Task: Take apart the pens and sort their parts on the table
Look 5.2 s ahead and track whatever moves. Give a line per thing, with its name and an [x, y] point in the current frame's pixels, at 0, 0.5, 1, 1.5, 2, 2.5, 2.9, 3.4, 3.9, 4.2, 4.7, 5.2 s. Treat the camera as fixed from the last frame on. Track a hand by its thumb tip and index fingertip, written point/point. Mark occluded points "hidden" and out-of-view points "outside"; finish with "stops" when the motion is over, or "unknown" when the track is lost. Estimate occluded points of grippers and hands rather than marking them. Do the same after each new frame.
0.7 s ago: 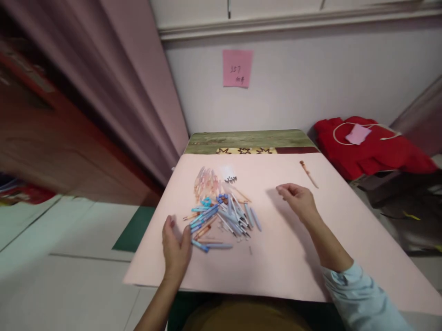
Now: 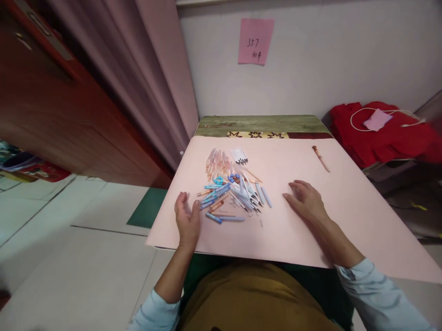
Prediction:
peach pen barrel: hidden hidden hidden hidden hidden hidden [228, 192] [230, 191] [238, 197] [244, 198] [248, 199] [290, 188]
white ink refill: hidden hidden hidden hidden hidden hidden hidden [266, 187] [276, 201] [275, 205] [256, 199] [289, 176]
left hand: [196, 201]/[185, 193] [188, 194]/[185, 193] [217, 200]/[218, 202] [221, 202]/[222, 200] [224, 200]/[225, 197] [225, 199]/[228, 196] [232, 193]/[230, 194] [227, 189]/[225, 189] [237, 197]/[236, 193] [243, 198]/[241, 196] [246, 200]/[245, 197] [230, 199]/[232, 197]
right hand: [286, 192]/[289, 185] [268, 179]/[265, 178] [269, 178]/[266, 181] [272, 177]/[268, 181] [264, 190]/[261, 192] [262, 201]/[261, 204] [248, 191]/[250, 191] [262, 191]/[263, 185] [273, 203]/[271, 198] [266, 208]/[264, 201] [253, 209]/[255, 197] [289, 184]/[287, 185]

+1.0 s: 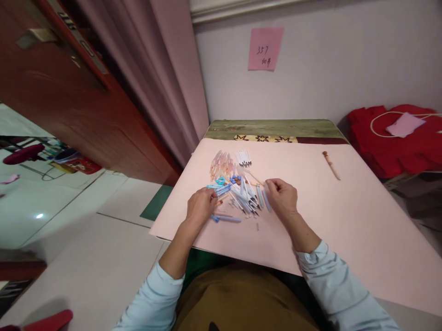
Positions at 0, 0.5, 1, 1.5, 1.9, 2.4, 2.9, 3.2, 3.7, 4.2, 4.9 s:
peach pen barrel: hidden hidden hidden hidden [227, 193] [228, 191] [235, 197] [240, 199] [243, 200] [288, 193] [295, 196]
white ink refill: hidden hidden hidden hidden hidden [261, 190] [266, 203] [265, 207] [251, 201] [287, 180] hidden
left hand: [216, 199]/[217, 201] [220, 201]/[222, 200] [223, 200]/[225, 197] [224, 199]/[227, 197] [231, 194]/[229, 194] [224, 189]/[223, 189] [233, 197]/[232, 193] [239, 199]/[237, 197] [241, 201]/[241, 198] [225, 198]/[228, 197] [202, 196]/[204, 193]
right hand: [269, 182]/[267, 185] [272, 181]/[269, 185] [261, 192]/[259, 195] [259, 204]/[259, 207] [248, 193]/[250, 194] [256, 193]/[259, 188] [262, 204]/[262, 200] [256, 209]/[255, 202] [246, 210]/[249, 198] [286, 188]/[285, 190] [316, 191]/[311, 194]

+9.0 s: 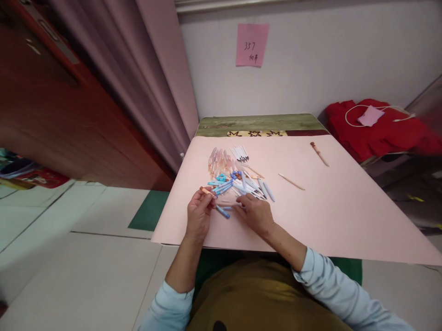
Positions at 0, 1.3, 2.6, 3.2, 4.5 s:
short peach pen top section: [208, 192] [232, 201] [249, 212] [237, 204] [243, 211]
left hand: [212, 194]/[211, 189] [235, 202]/[231, 195] [259, 216]/[252, 208] [238, 203]/[238, 201] [241, 210]/[242, 208]
right hand: [235, 204]/[238, 203] [257, 193]/[255, 193] [258, 210]/[254, 209] [269, 201]/[268, 201] [264, 214]/[265, 212]

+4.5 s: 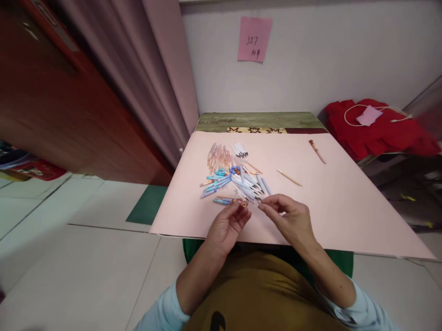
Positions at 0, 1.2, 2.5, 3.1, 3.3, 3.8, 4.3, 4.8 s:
short peach pen top section: [241, 203] [232, 190] [227, 179] [243, 176] [241, 180] [221, 181] stops
pale blue pen barrel: hidden hidden [241, 171] [241, 171] [241, 171] [241, 171] [240, 168] [270, 169]
left hand: [239, 202]/[239, 200] [232, 189]/[233, 187] [229, 179]/[228, 179] [250, 176]/[246, 177] [243, 178]/[240, 181] [220, 178]/[220, 179] stops
right hand: [261, 206]/[262, 205] [253, 197]/[254, 200] [275, 188]/[273, 190] [251, 182]/[252, 192] [253, 183]/[256, 196] [267, 183]/[266, 186] [240, 173]/[245, 175] [274, 175]/[273, 177]

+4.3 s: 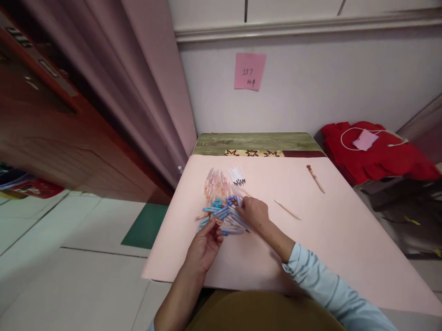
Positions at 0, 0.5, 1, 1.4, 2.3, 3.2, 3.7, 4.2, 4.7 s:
short peach pen top section: [217, 222] [219, 220] [221, 221] [227, 220] [229, 223] [223, 224] [223, 224] [225, 226] [230, 227]
pale blue pen barrel: [239, 201] [270, 205] [266, 218] stops
left hand: [218, 219]/[216, 219] [219, 217]/[217, 218] [222, 218]/[221, 219] [228, 217]/[226, 218] [228, 221]/[227, 220] [222, 222]/[225, 221] [221, 221]/[223, 221] [224, 224]/[227, 222] [233, 227]/[229, 223]
right hand: [239, 206]/[244, 207] [274, 211]/[273, 212] [272, 216]/[271, 217] [264, 235]/[263, 237] [274, 217]/[273, 218] [272, 214]/[269, 216] [259, 235]/[256, 235] [256, 233]/[257, 234] [251, 237]/[253, 235]

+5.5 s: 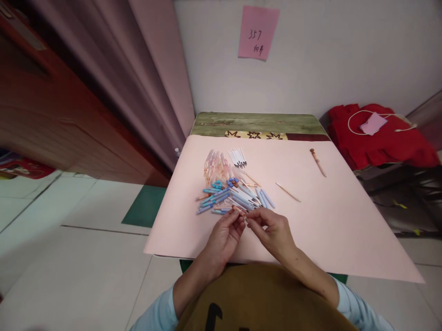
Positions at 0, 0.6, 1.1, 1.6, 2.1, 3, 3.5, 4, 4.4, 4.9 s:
short peach pen top section: [240, 212] [241, 215] [214, 212] [212, 214] [210, 215] [213, 213] [226, 206] [243, 208] [247, 213] [250, 215]
left hand: [240, 211]/[238, 210] [243, 217]/[241, 215] [212, 211]/[212, 209] [210, 212]/[209, 212] [207, 213]/[207, 212] [213, 212]/[211, 212] [223, 205]/[223, 203] [240, 204]/[238, 203] [245, 209]/[243, 207] [250, 215]/[249, 214]
right hand: [249, 219]/[247, 220] [244, 223]/[251, 221] [255, 211]/[254, 213] [232, 202]/[231, 202] [234, 200]/[232, 199] [229, 199]/[230, 201] [241, 205]/[243, 204] [249, 210]/[248, 210] [251, 215]/[251, 215] [253, 223]/[256, 220]

